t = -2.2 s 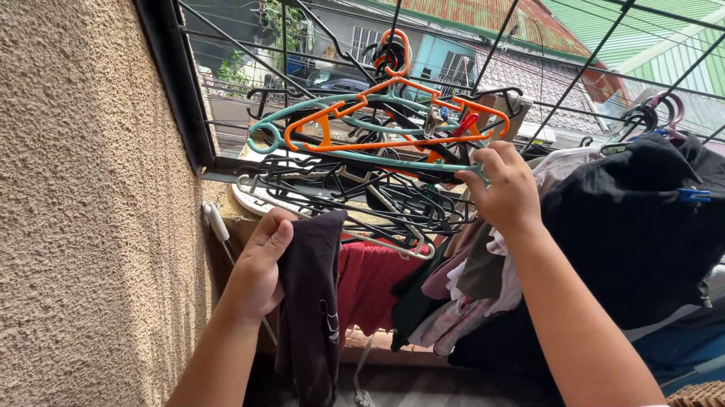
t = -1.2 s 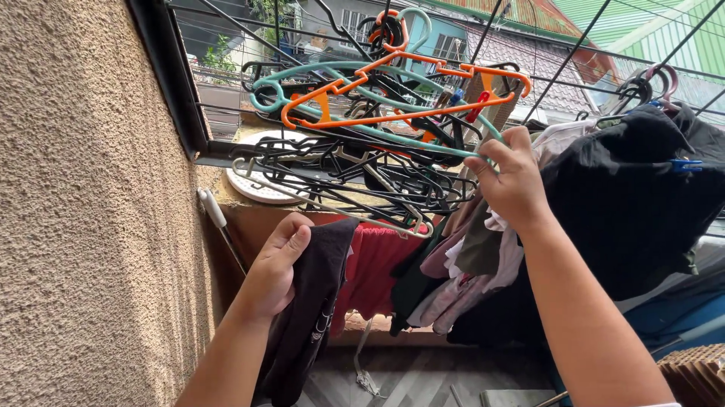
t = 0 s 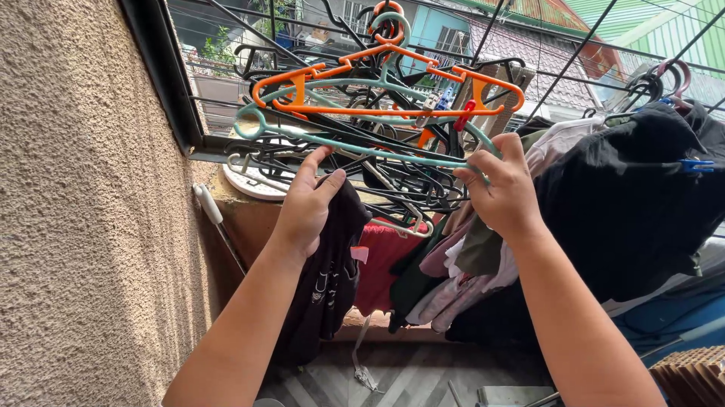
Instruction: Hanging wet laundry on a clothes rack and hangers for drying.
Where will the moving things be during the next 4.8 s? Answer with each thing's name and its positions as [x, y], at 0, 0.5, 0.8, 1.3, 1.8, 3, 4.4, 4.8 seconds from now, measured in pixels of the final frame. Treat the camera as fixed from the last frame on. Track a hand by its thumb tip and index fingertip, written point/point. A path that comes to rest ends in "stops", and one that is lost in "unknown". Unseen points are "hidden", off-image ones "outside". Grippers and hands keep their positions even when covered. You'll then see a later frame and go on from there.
mint green plastic hanger: [368, 122] [365, 97] [368, 101] [372, 110] [368, 121] [566, 300] outside outside
dark printed T-shirt: [326, 271] [325, 280] [328, 281] [329, 264] [338, 249] [449, 363] outside outside
red clothespin: [463, 115] [463, 115] [463, 115] [463, 115] [463, 115] [463, 115] outside outside
left hand: [341, 173]/[334, 145] [339, 176]/[333, 146] [338, 179]/[334, 151] [346, 154]/[347, 133] [330, 85]/[367, 103] [500, 318]/[486, 310] outside outside
right hand: [458, 172]/[471, 163] [453, 166]/[466, 163] [459, 167]/[471, 164] [461, 167]/[474, 162] [455, 175]/[468, 167] [630, 405]/outside outside outside

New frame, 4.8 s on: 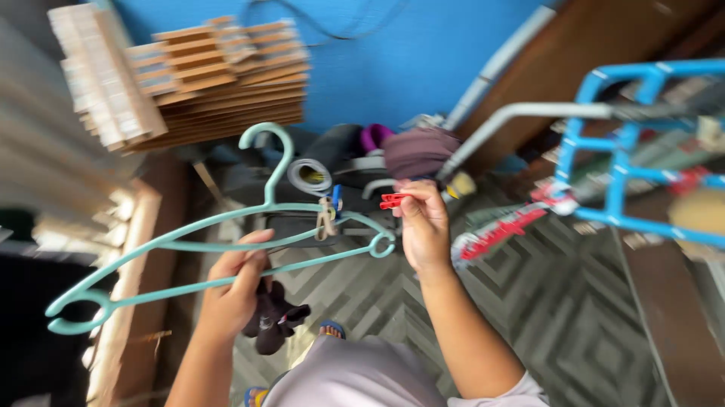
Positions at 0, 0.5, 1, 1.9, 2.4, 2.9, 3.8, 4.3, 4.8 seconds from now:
mint green plastic hanger: [238, 243] [349, 212] [385, 214] [402, 223] [421, 233] [456, 228] [509, 218] [505, 225] [503, 204]
dark printed T-shirt: [275, 314] [377, 269] [420, 272] [399, 286] [417, 300] [422, 294] [505, 273] [479, 282] [487, 261]
red clothespin: [393, 201] [605, 255] [705, 183] [681, 179] stops
beige clothespin: [326, 218] [326, 218] [326, 218] [326, 218] [510, 278] outside [685, 165] stops
blue clothespin: [336, 200] [336, 200] [336, 200] [336, 200] [336, 200] [336, 200] [336, 200] [587, 264] [709, 200]
left hand: [263, 258]/[274, 238] [364, 234]/[375, 217] [396, 236]/[407, 222] [416, 248]/[433, 230] [424, 258]/[448, 245] [457, 254]/[480, 240] [515, 240]/[533, 224] [510, 246]/[533, 239] [503, 226]/[525, 214]
right hand: [408, 201]/[407, 195] [600, 269]/[605, 272] [688, 197]/[698, 200] [474, 266]/[521, 248] [503, 286]/[536, 277] outside [642, 244]/[649, 232] [622, 246]/[585, 245] outside

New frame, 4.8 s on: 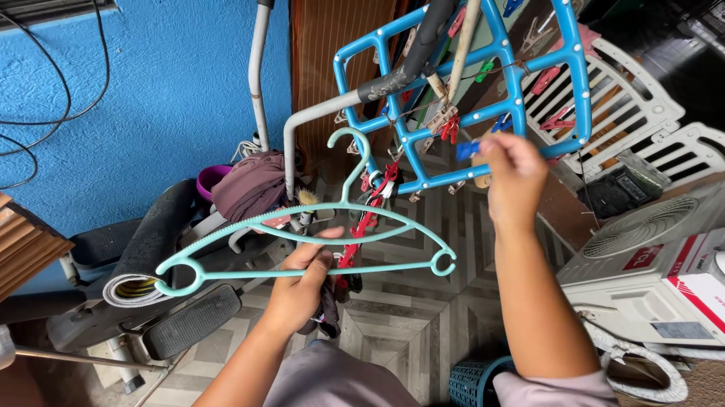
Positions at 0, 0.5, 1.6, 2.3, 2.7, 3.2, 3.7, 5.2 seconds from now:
mint green plastic hanger: [317, 237] [318, 236] [346, 236] [436, 216] [384, 271] [267, 371] [177, 337] [282, 199]
dark printed T-shirt: [331, 305] [338, 298] [365, 309] [287, 378] outside outside outside outside
blue clothespin: [468, 149] [469, 82] [460, 88] [460, 88] hidden hidden hidden hidden
left hand: [329, 259]/[343, 235] [332, 254]/[340, 229] [385, 269]/[381, 234] [286, 349]/[294, 329] [201, 392]/[201, 389] outside outside outside
right hand: [489, 144]/[490, 137] [469, 79]/[471, 73] [421, 212]/[409, 202] [416, 261]/[410, 256] [360, 321]/[357, 311] [270, 400]/[266, 387] [181, 389]/[173, 371] [275, 233]/[265, 229]

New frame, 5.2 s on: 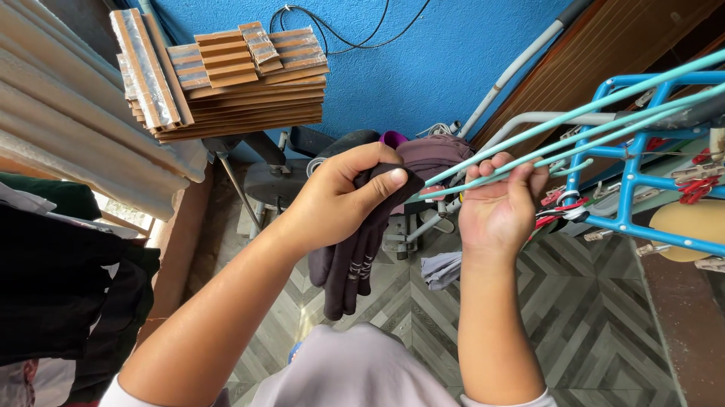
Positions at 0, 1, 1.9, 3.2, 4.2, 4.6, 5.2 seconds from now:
mint green plastic hanger: [561, 141] [426, 155] [423, 208] [342, 247] [258, 267] [268, 254] [360, 223]
dark printed T-shirt: [357, 249] [357, 224] [376, 236] [339, 283] [283, 285] [276, 282] [314, 272]
left hand: [404, 176]/[402, 178] [356, 150]/[359, 151] [362, 180]/[366, 176] [348, 261]/[346, 239] [261, 271]/[254, 266] [274, 256]/[264, 249] [245, 258]/[225, 203]
right hand: [531, 164]/[526, 158] [468, 193]/[431, 172] [450, 225]/[443, 228] [356, 264]/[345, 241] [369, 256]/[369, 248] [387, 240]/[387, 213] [401, 216]/[404, 211]

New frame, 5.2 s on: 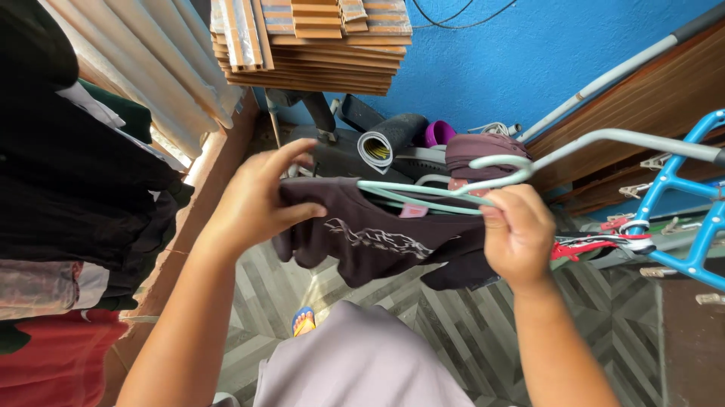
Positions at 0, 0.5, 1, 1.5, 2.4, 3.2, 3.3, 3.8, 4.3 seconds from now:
mint green plastic hanger: [442, 198] [424, 190] [259, 151] outside hidden hidden hidden hidden hidden
dark printed T-shirt: [379, 237] [361, 251] [243, 275] outside outside outside outside outside outside
left hand: [320, 208]/[314, 149] [261, 234]/[239, 207] [130, 333]/[96, 304] outside unknown
right hand: [483, 200]/[488, 196] [466, 181]/[467, 174] [320, 98]/[324, 96] outside unknown

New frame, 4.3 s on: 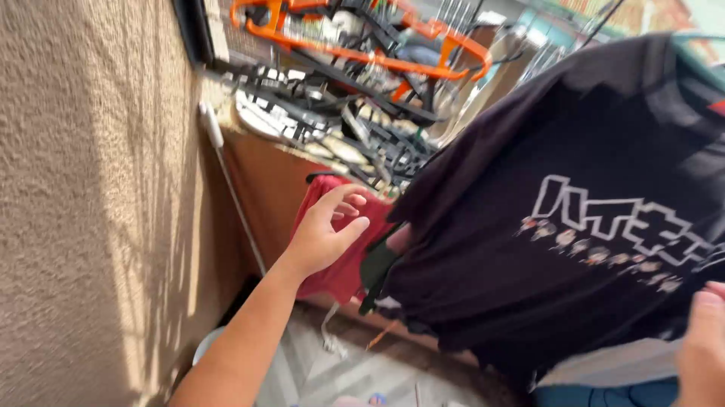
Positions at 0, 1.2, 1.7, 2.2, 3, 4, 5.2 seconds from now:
left hand: [364, 225]/[362, 193] outside outside outside outside unknown
right hand: [676, 308]/[676, 302] outside outside outside outside unknown

